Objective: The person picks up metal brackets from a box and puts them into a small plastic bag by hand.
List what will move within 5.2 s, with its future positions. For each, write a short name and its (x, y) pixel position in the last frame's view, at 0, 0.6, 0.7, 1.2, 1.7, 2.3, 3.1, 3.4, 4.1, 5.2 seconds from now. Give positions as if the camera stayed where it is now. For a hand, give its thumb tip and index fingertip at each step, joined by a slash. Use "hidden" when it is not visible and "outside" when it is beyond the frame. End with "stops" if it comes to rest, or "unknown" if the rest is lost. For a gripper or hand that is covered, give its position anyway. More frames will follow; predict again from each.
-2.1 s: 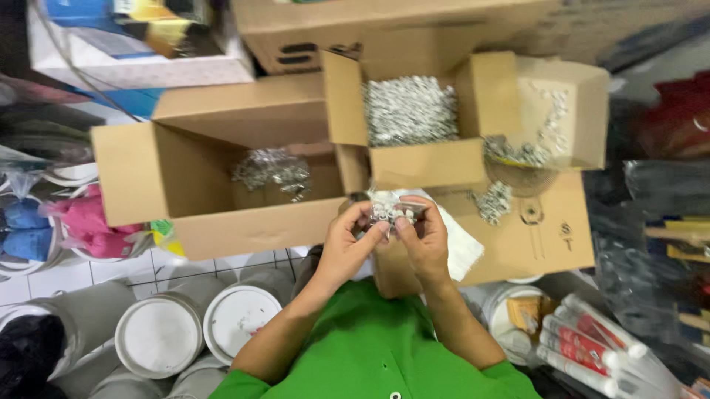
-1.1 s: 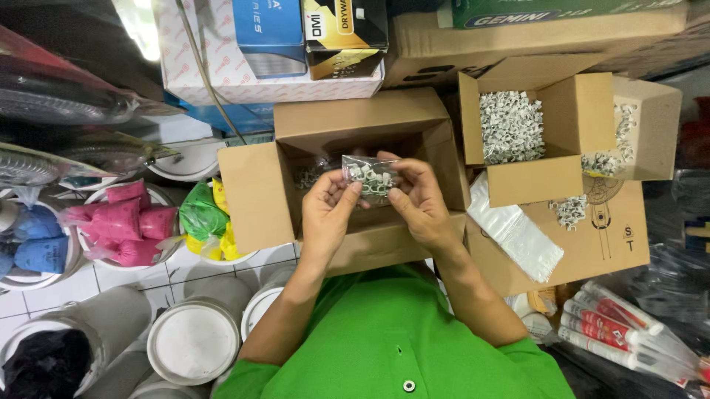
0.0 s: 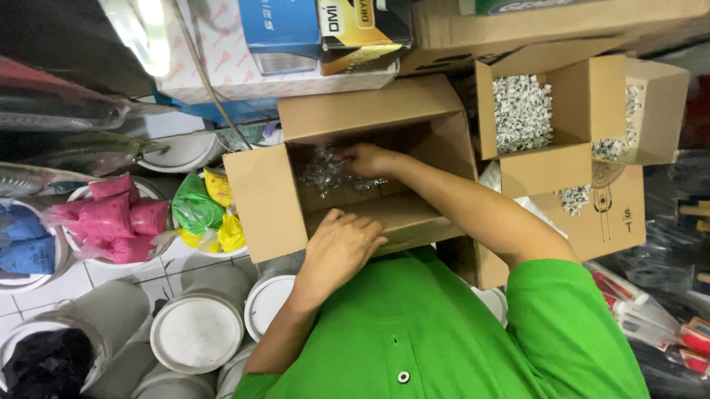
small clear bag filled with clips: (336, 164) (321, 165) (324, 161) hidden hidden hidden hidden hidden hidden hidden
small clear plastic bag: hidden hidden hidden hidden hidden (527, 225) (532, 228) (538, 230) (572, 224) (579, 226)
left hand: (385, 242)/(372, 237) (389, 234)/(376, 230) (392, 235)/(378, 230) (414, 239)/(412, 212) (517, 267)/(531, 248) (524, 231)/(529, 205) (515, 233)/(520, 203) (517, 235)/(516, 201) (575, 264)/(568, 219) (569, 223)/(562, 221)
right hand: (346, 170)/(338, 163) (330, 182)/(307, 169) (340, 183)/(314, 167) (421, 220)/(403, 196) (533, 226)/(533, 213) (561, 238)/(572, 230) (554, 230)/(562, 229) (560, 226)/(565, 225) (606, 220)/(610, 213) (610, 234)/(619, 212)

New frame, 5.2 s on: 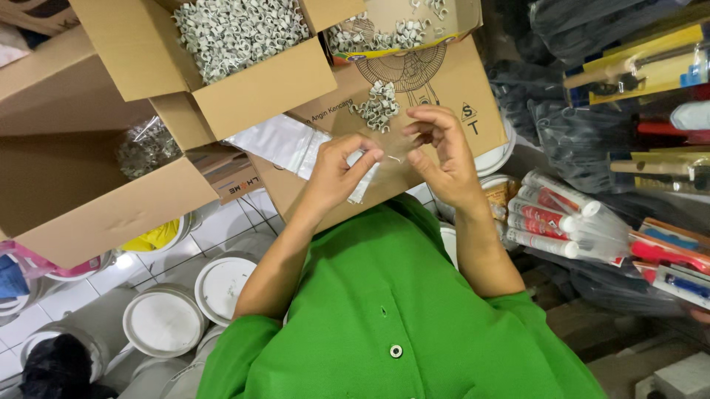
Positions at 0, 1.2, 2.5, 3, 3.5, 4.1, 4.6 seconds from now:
small clear plastic bag: (390, 153) (379, 162) (378, 156) (378, 149) (364, 138) (370, 128) (328, 120)
left hand: (380, 153)/(374, 152) (401, 165)/(362, 108) (378, 154)/(370, 113) (385, 163)/(374, 114) (376, 150)/(355, 116) (368, 156)/(378, 122) (346, 145)/(350, 116)
right hand: (409, 155)/(415, 120) (389, 163)/(393, 146) (388, 153)/(388, 143) (389, 148)/(390, 138) (381, 172)/(371, 146) (392, 145)/(389, 134) (399, 129)/(390, 116)

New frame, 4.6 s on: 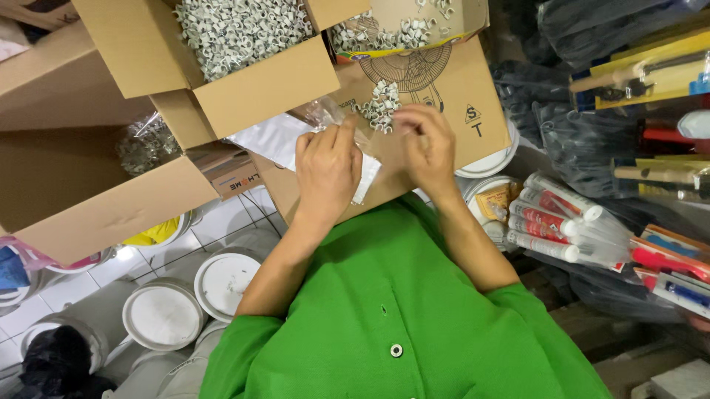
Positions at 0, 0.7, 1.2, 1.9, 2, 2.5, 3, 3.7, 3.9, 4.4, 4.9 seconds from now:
small clear plastic bag: (333, 117) (339, 113) (338, 112) (338, 114) (338, 115) (339, 112) (342, 112) (368, 128) (374, 133) (377, 131) (387, 135)
small white clip: hidden hidden hidden (405, 109) (407, 110) (404, 114) (406, 114) (383, 132) (382, 130) hidden hidden
left hand: (351, 144)/(355, 115) (362, 126)/(362, 105) (364, 123)/(361, 106) (363, 130)/(362, 117) (363, 130)/(362, 117) (364, 127)/(362, 114) (366, 127)/(364, 112) (369, 121)/(369, 107) (373, 123)/(374, 111) (371, 122)/(375, 110) (386, 150)/(390, 128)
right hand: (405, 128)/(396, 115) (402, 112)/(403, 89) (402, 107)/(402, 89) (412, 113)/(402, 98) (412, 115)/(404, 101) (405, 124)/(407, 106) (401, 122)/(403, 105) (386, 139)/(389, 126) (386, 136)/(388, 126) (411, 126)/(409, 114) (409, 127)/(409, 120)

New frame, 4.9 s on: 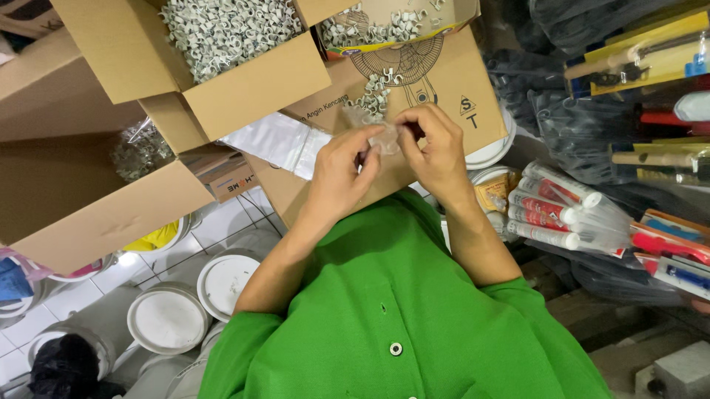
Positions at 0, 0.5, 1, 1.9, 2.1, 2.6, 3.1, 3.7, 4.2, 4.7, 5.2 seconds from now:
small clear plastic bag: (378, 135) (381, 149) (356, 142) stops
small white clip: hidden (397, 79) (385, 81) (386, 121) (366, 129) (356, 146) hidden hidden hidden hidden hidden
small white clip: hidden hidden hidden hidden hidden hidden (382, 86) (390, 98) (392, 100) (377, 129) hidden
left hand: (378, 150)/(382, 127) (388, 154)/(374, 115) (371, 147)/(351, 117) stops
right hand: (400, 126)/(400, 119) (402, 141)/(401, 133) (400, 92)/(387, 66) (389, 131)/(392, 116) (368, 137)/(368, 122) (367, 146)/(362, 131) (398, 105)/(387, 79) (396, 103)/(395, 94) (394, 105)/(392, 95) (385, 133)/(380, 120) (407, 98)/(397, 86)

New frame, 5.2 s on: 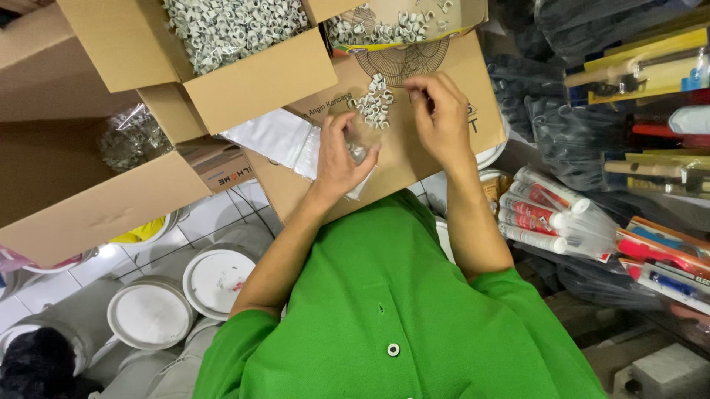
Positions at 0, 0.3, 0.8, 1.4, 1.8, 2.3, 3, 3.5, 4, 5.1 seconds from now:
small white clip: (377, 78) (377, 78) (379, 83) (391, 121) (374, 125) hidden hidden hidden hidden hidden
small white clip: hidden hidden hidden hidden hidden hidden hidden (373, 87) (373, 87) (389, 117)
right hand: (415, 96)/(406, 83) (385, 84)/(374, 67) (381, 83)/(383, 76) (400, 125)/(396, 114) (390, 127)/(382, 115) (393, 113)/(387, 94) (392, 110)/(391, 100) (398, 112)/(404, 107) (401, 99)/(394, 90) (397, 125)/(398, 118)

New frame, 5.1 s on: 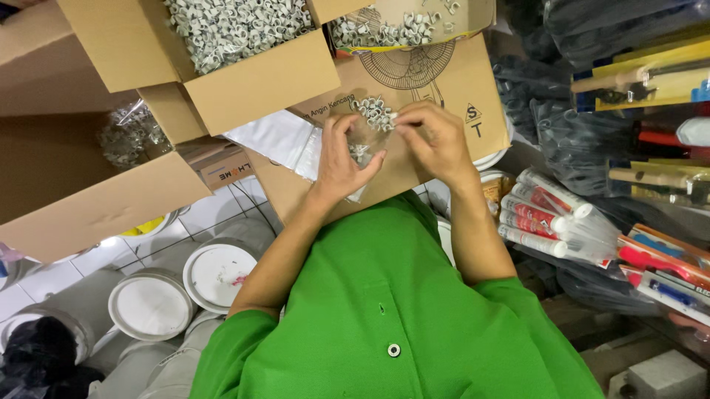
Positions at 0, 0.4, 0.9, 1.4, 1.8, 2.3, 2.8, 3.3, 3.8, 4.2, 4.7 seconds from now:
small white clip: (393, 119) (380, 128) (383, 133) hidden hidden hidden hidden hidden hidden hidden hidden
small white clip: hidden hidden hidden hidden hidden (384, 120) (393, 119) (395, 129) hidden hidden hidden
right hand: (401, 127)/(402, 120) (391, 137)/(387, 128) (395, 141)/(389, 133) (395, 143)/(388, 131) (378, 161)/(376, 149) (389, 135)/(387, 112) (395, 126)/(397, 116) (402, 137)/(405, 123) (387, 142)/(381, 123) (392, 133)/(392, 103) (386, 128)/(390, 111)

